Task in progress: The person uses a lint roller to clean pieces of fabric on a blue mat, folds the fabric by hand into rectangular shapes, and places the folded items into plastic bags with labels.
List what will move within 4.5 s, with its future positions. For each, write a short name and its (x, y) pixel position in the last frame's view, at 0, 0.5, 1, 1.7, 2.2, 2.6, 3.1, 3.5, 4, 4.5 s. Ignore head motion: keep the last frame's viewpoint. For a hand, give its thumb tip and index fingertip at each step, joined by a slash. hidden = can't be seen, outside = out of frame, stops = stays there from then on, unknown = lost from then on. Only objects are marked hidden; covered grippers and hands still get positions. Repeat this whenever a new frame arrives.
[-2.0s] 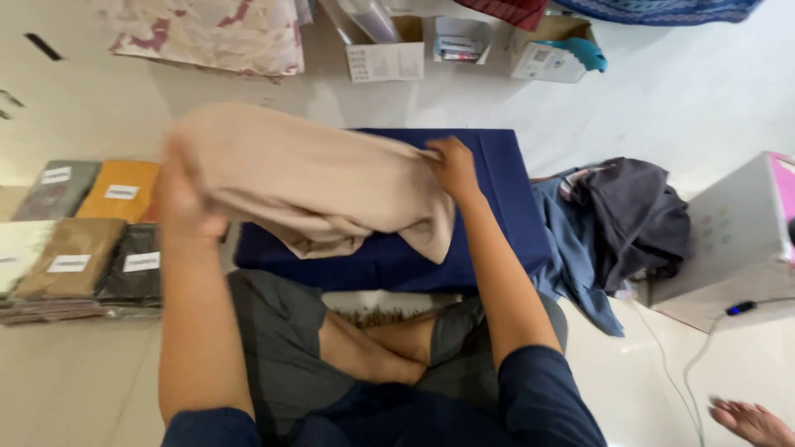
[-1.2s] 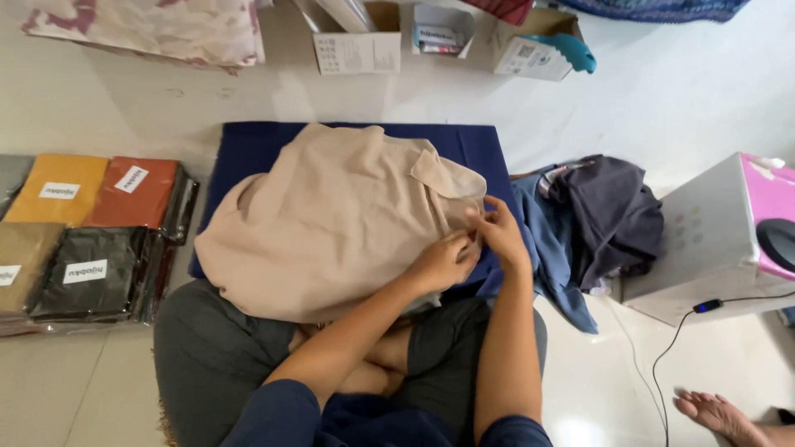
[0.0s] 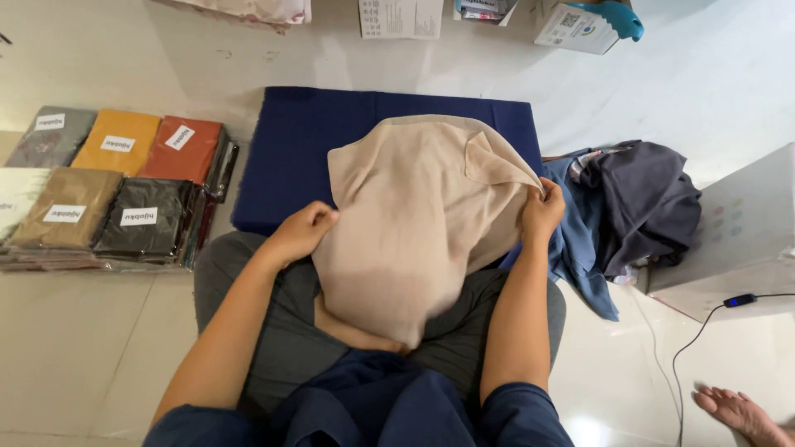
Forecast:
beige fabric: (416, 217) (421, 205) (367, 218) (350, 214) (352, 215) (357, 215) (405, 209) (418, 224) (414, 245) (422, 239)
left hand: (338, 210)/(334, 215) (338, 160)/(331, 161) (243, 170)/(238, 170) (217, 174)/(216, 177) (222, 177)/(220, 182) (227, 168)/(221, 173) (234, 117)/(220, 102) (199, 97)/(199, 87) (172, 97)/(165, 99) (88, 105)/(64, 104)
right hand: (536, 187)/(541, 179) (539, 187)/(534, 183) (504, 213)/(508, 215) (466, 187)/(480, 172) (483, 169)/(481, 163) (501, 174)/(495, 164) (641, 163)/(670, 166) (741, 147)/outside outside outside

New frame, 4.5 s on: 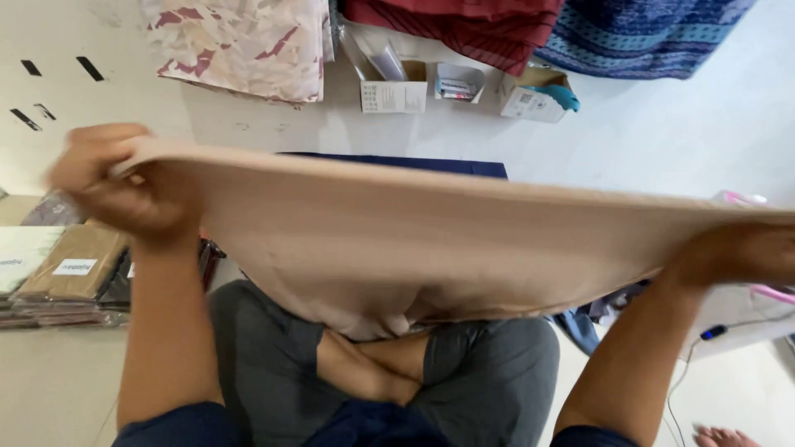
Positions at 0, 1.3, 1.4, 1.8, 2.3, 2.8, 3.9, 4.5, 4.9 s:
beige fabric: (416, 242) (394, 221) (395, 230) (395, 228) (391, 229) (390, 211) stops
teal lint roller: (558, 96) (558, 96) (558, 96) (558, 96) (558, 96) (553, 88) (284, 195) (357, 206) (336, 167)
left hand: (173, 144)/(151, 144) (361, 173)/(354, 155) (366, 183)/(360, 164) (328, 187)/(316, 167) (323, 233)/(312, 214) (284, 207)/(279, 197) (232, 198)/(236, 193) (327, 226)/(314, 212) (319, 225)/(312, 212)
right hand: outside/(779, 207) (423, 179)/(423, 163) (405, 194)/(404, 176) (473, 193)/(486, 174) (508, 245)/(520, 230) (547, 85)/(576, 66) (303, 210)/(301, 195) (366, 230)/(370, 213) (345, 191)/(351, 176)

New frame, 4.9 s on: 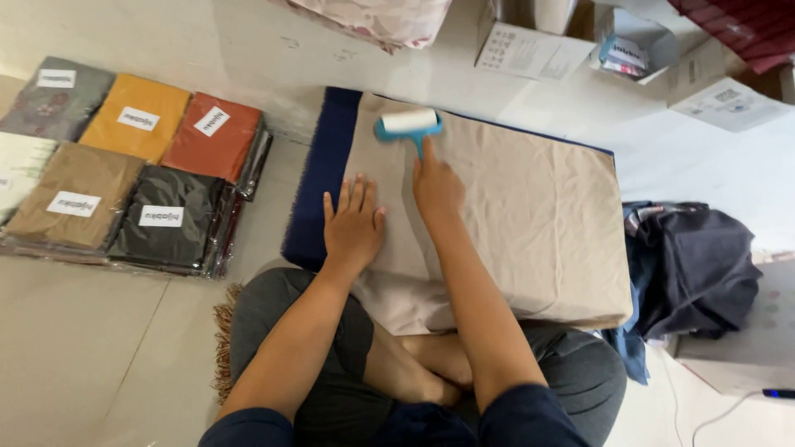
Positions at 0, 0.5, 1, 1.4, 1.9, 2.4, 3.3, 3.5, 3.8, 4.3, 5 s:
teal lint roller: (411, 129) (492, 254) (468, 148) (510, 296) (502, 132) (543, 296) (574, 306) (605, 271) (596, 162) (619, 306) outside
right hand: (418, 165)/(427, 145) (497, 296)/(509, 271) (467, 183)/(478, 165) (518, 343)/(532, 316) (500, 164)/(513, 146) (546, 342)/(565, 316) (578, 351)/(596, 329) (604, 309)/(622, 291) (597, 189)/(611, 175) (620, 347)/(636, 330) outside

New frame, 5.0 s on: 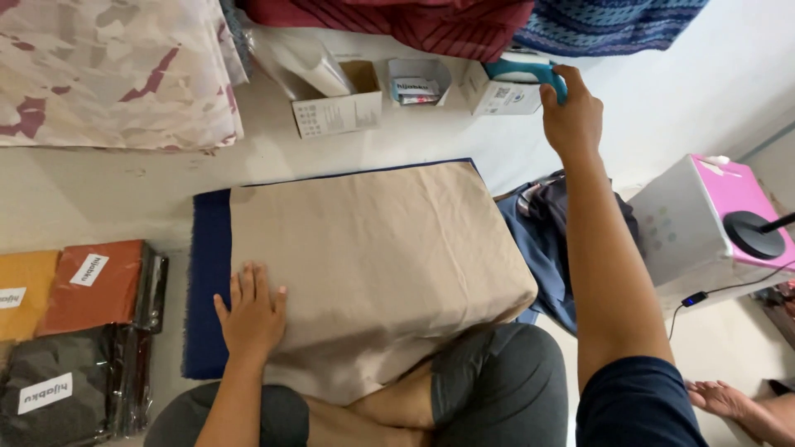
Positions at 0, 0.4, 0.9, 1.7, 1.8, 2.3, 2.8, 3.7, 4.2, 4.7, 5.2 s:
teal lint roller: (532, 71) (546, 87) stops
left hand: (281, 287)/(259, 264) (257, 251)/(250, 248) (234, 213)/(219, 207) (259, 372)/(238, 379) (263, 371)/(238, 371) (259, 377)/(239, 368) (233, 368)/(230, 366) (198, 181)/(195, 188) (236, 192)/(229, 197) (207, 233)/(199, 255) (259, 315)/(251, 324)
right hand: (549, 86)/(552, 74) (537, 150)/(533, 145) (477, 179)/(486, 165) (522, 283)/(531, 278) (521, 286)/(532, 282) (513, 304)/(515, 303) (531, 289)/(524, 285) (514, 140)/(516, 144) (479, 159)/(484, 166) (484, 217)/(484, 211) (520, 265)/(528, 280)

